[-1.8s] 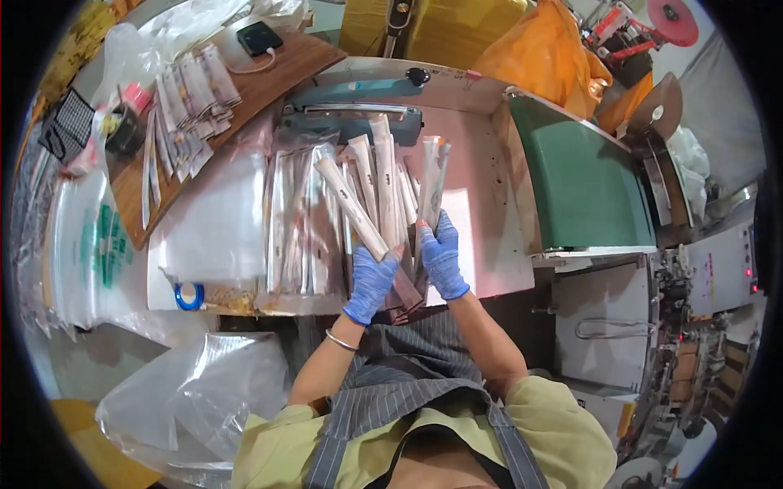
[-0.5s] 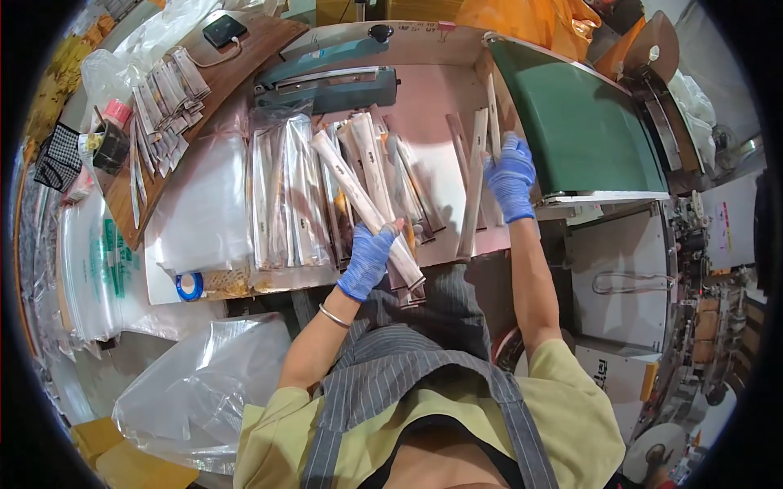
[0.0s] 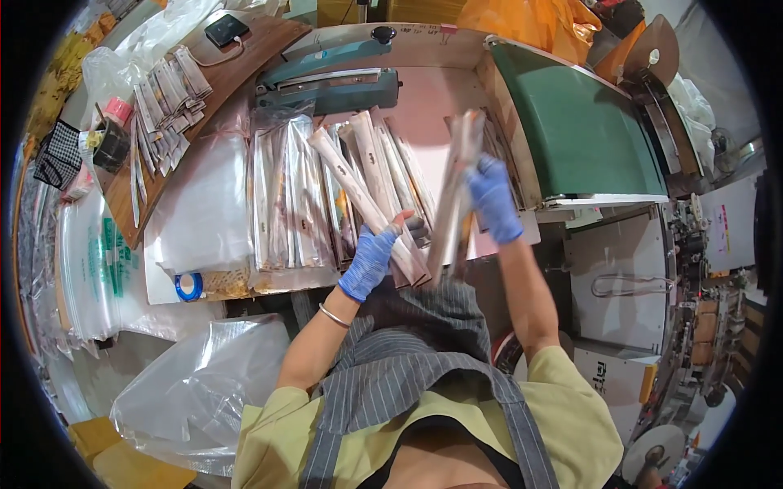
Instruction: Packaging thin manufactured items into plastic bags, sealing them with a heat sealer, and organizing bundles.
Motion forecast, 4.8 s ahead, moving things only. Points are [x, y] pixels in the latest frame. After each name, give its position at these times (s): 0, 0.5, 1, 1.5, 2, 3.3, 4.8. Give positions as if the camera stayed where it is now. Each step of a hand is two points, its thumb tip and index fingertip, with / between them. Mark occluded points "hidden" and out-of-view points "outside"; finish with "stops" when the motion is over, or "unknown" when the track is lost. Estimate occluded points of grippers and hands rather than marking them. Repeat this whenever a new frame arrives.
bunch of long thin sleeved packets: [372, 198] [377, 214] [392, 185] [393, 196] [405, 203] [399, 217] [394, 223]
left hand: [407, 221]/[411, 212] [407, 235]/[416, 228] [402, 178]/[374, 160] [403, 206]/[398, 188] [414, 206]/[408, 193] [412, 214]/[414, 205] [398, 201]/[413, 201]
right hand: [462, 167]/[463, 161] [442, 186]/[436, 173] [407, 161]/[409, 161] [411, 183]/[407, 188] [426, 184]/[432, 182] [406, 191]/[413, 190] [405, 179]/[412, 180]

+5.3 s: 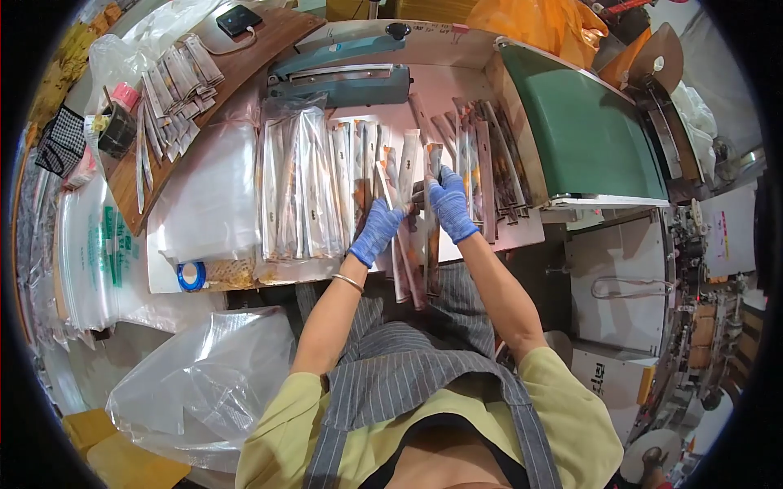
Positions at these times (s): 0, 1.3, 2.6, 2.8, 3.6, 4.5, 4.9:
large bunch of long thin sleeved packets: [356, 177] [362, 181] [416, 170] [398, 163] [430, 186] [416, 194] [385, 187]
left hand: [412, 204]/[411, 202] [380, 178]/[355, 153] [416, 221]/[406, 198] [412, 212]/[406, 196] [430, 213]/[421, 192] [414, 207]/[412, 206] [398, 192]/[406, 186]
right hand: [430, 176]/[426, 176] [469, 120]/[485, 118] [435, 198]/[429, 202] [448, 176]/[451, 172] [427, 182]/[439, 161] [432, 168]/[433, 156] [479, 126]/[487, 112]

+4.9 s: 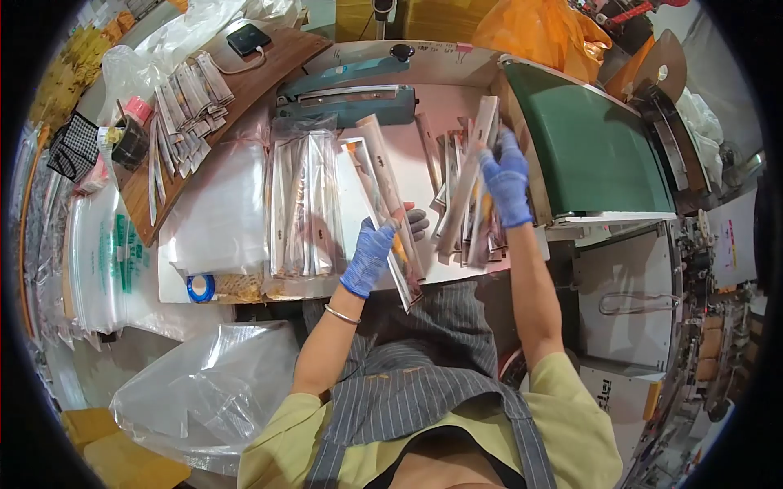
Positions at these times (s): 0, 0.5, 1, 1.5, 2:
large bunch of long thin sleeved packets: [385, 210] [418, 224] hidden hidden hidden
stack of white paper-sleeved packets: [182, 117] [182, 117] [182, 117] [179, 121] [163, 86]
left hand: [402, 213]/[411, 206] [417, 230]/[418, 225] [208, 87]/[198, 92] [192, 98]/[173, 99] [177, 83]/[152, 75]
right hand: [481, 147]/[490, 132] [412, 199]/[414, 189] [492, 158]/[499, 144] [411, 187]/[408, 164] [428, 163]/[423, 166]

